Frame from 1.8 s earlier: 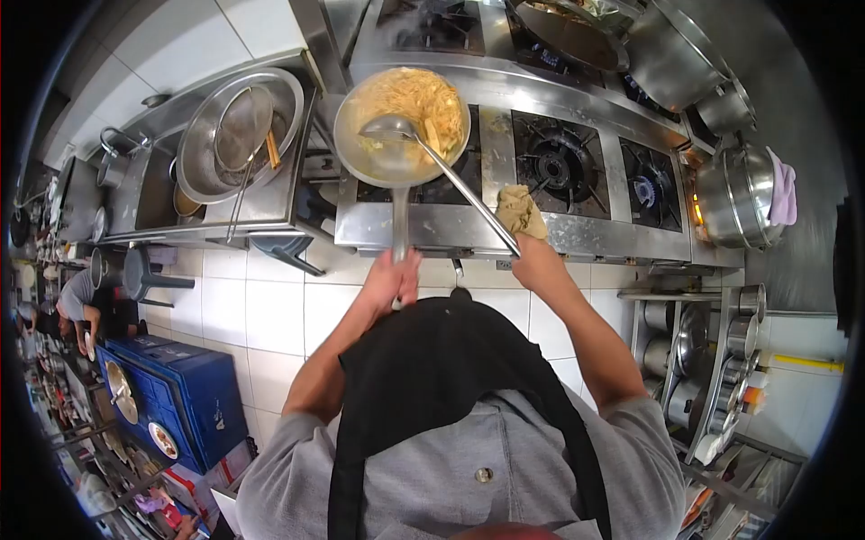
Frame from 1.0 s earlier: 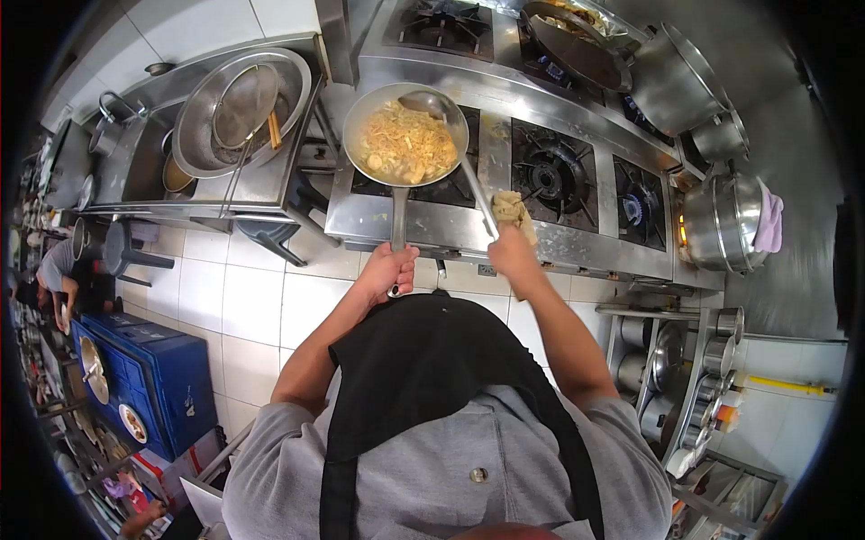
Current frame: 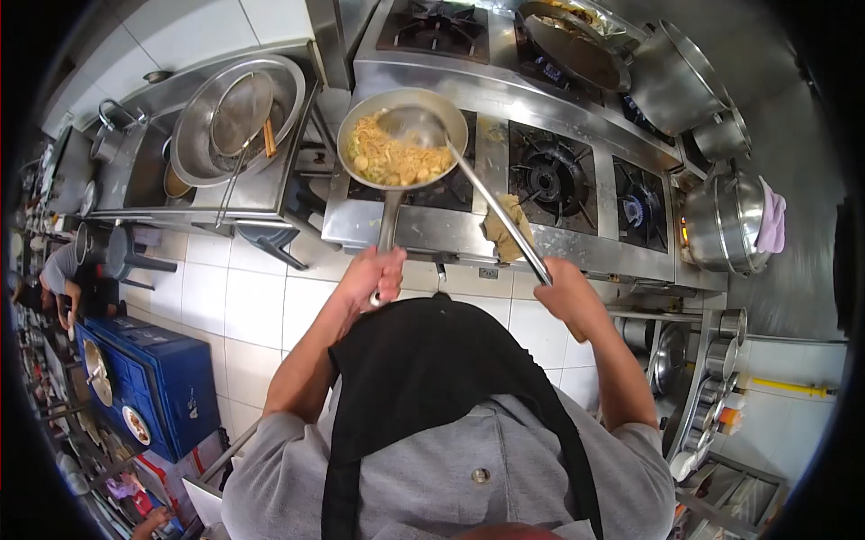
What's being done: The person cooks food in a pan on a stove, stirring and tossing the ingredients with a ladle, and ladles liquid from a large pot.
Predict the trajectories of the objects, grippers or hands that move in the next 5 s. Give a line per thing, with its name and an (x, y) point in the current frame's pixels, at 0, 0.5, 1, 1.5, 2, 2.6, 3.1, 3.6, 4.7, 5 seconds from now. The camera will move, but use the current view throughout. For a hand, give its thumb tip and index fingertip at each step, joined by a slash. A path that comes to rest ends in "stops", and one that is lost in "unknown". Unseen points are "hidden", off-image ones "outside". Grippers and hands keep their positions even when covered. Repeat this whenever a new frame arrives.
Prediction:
metal frying pan with noodles: (401, 142) (410, 140) (410, 140) (409, 144) (414, 136) (411, 125) (412, 145) (409, 144) (415, 123) (413, 147)
long steel ladle with wooden grip: (481, 189) (457, 181) (459, 178) (447, 179) (463, 216) (454, 189) (486, 163) (467, 189) (462, 191) (456, 180)
left hand: (403, 253)/(392, 258) (407, 265)/(398, 267) (408, 268)/(398, 270) (424, 253)/(414, 260) (429, 239)/(419, 245) (420, 246)/(412, 254) (414, 256)/(403, 260) (423, 254)/(412, 259) (417, 242)/(405, 252) (412, 264)/(403, 265)
right hand: (541, 285)/(544, 277) (531, 268)/(531, 256) (525, 265)/(527, 254) (530, 235)/(529, 231) (518, 303)/(520, 299) (522, 272)/(520, 262) (543, 251)/(544, 243) (549, 243)/(547, 235) (528, 280)/(530, 269) (523, 260)/(524, 251)

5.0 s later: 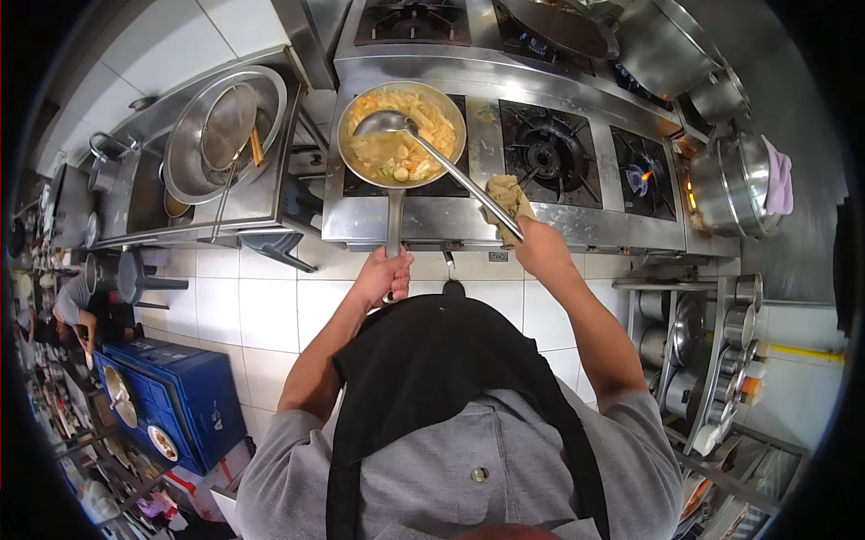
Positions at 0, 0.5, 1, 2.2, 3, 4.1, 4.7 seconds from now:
long steel ladle with wooden grip: (447, 166) (494, 140) (489, 154) (493, 165) (623, 130) (712, 44) (739, 52)
left hand: (410, 255)/(401, 258) (418, 253)/(408, 255) (418, 250)/(408, 253) (415, 246)/(405, 249) (375, 250)/(394, 264) (506, 222)/(510, 233) (475, 247)/(477, 257)
right hand: (524, 240)/(524, 231) (544, 230)/(548, 225) (534, 244)/(536, 240) (530, 269)/(534, 267) (640, 254)/(643, 250) (735, 61)/(733, 59) (772, 90)/(775, 89)

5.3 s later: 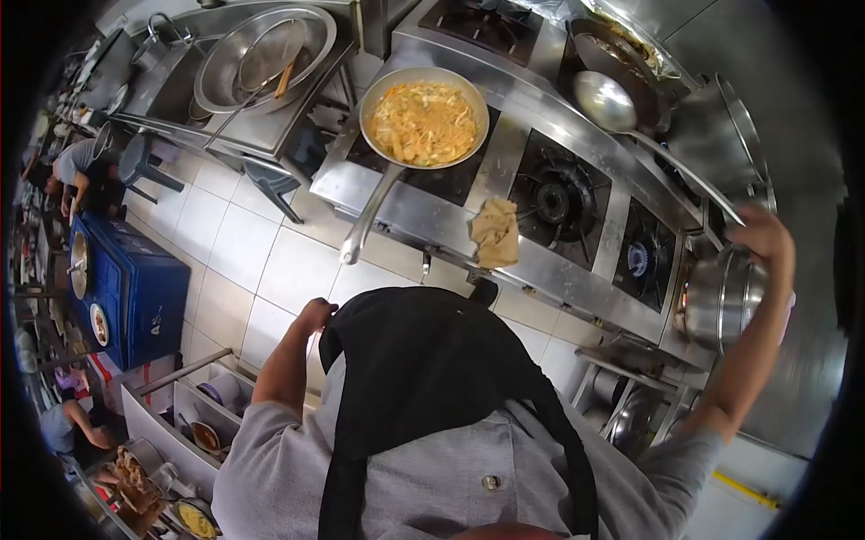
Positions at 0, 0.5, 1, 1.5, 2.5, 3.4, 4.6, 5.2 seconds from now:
long steel ladle with wooden grip: (662, 153) (504, 126) (511, 158) (519, 170) (484, 174) (476, 173) (461, 159) (460, 170)
black stove gas knob: hidden (368, 233) (378, 218) (375, 220) (377, 220) hidden hidden hidden
left hand: (337, 315)/(338, 310) (369, 233)/(361, 230) (381, 225)/(374, 223) (380, 227)/(373, 224) (380, 227)/(373, 223) (382, 216)/(381, 228) (374, 233)/(364, 232) (378, 242)/(367, 240)
right hand: (735, 235)/(737, 226) (562, 208)/(573, 203) (518, 262)/(520, 262) (523, 269)/(523, 269) (498, 263)/(498, 264) (531, 261)/(534, 247) (507, 266)/(509, 257) (507, 271)/(508, 263)

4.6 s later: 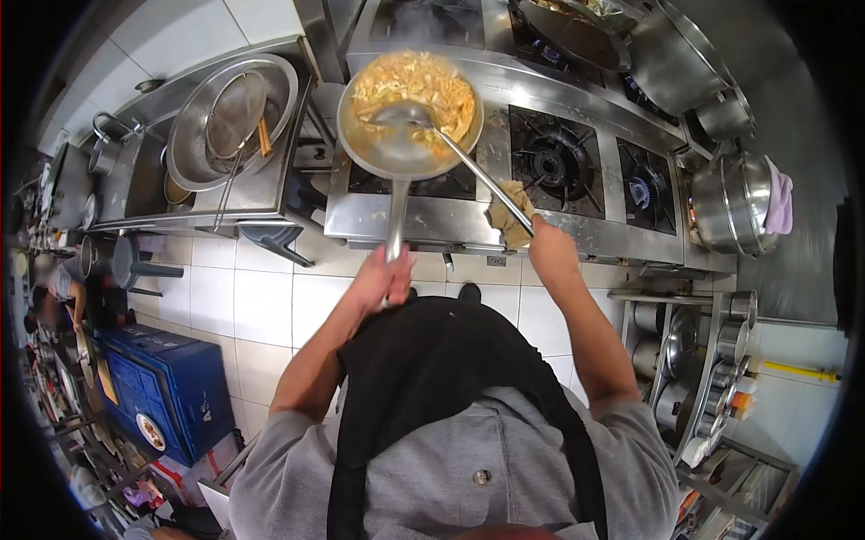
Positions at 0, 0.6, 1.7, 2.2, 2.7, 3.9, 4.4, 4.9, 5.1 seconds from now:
metal frying pan with noodles: (409, 120) (408, 127) (404, 136) (404, 104) (402, 122) (402, 136) (405, 132) stops
long steel ladle with wooden grip: (465, 158) (467, 168) (476, 153) (465, 161) (467, 177) (476, 146) (478, 136) (483, 131) (486, 165)
left hand: (415, 255)/(404, 257) (420, 261)/(409, 263) (421, 249)/(411, 254) (421, 228)/(411, 237) (415, 245)/(408, 250) (422, 252)/(410, 254) (427, 245)/(414, 251) stops
right hand: (540, 243)/(538, 234) (540, 246)/(538, 239) (561, 212)/(559, 204) (549, 236)/(546, 230) (545, 243)/(543, 239) (532, 227)/(533, 220) (538, 196)/(535, 193) (548, 183)/(546, 178) (546, 237)/(549, 230)

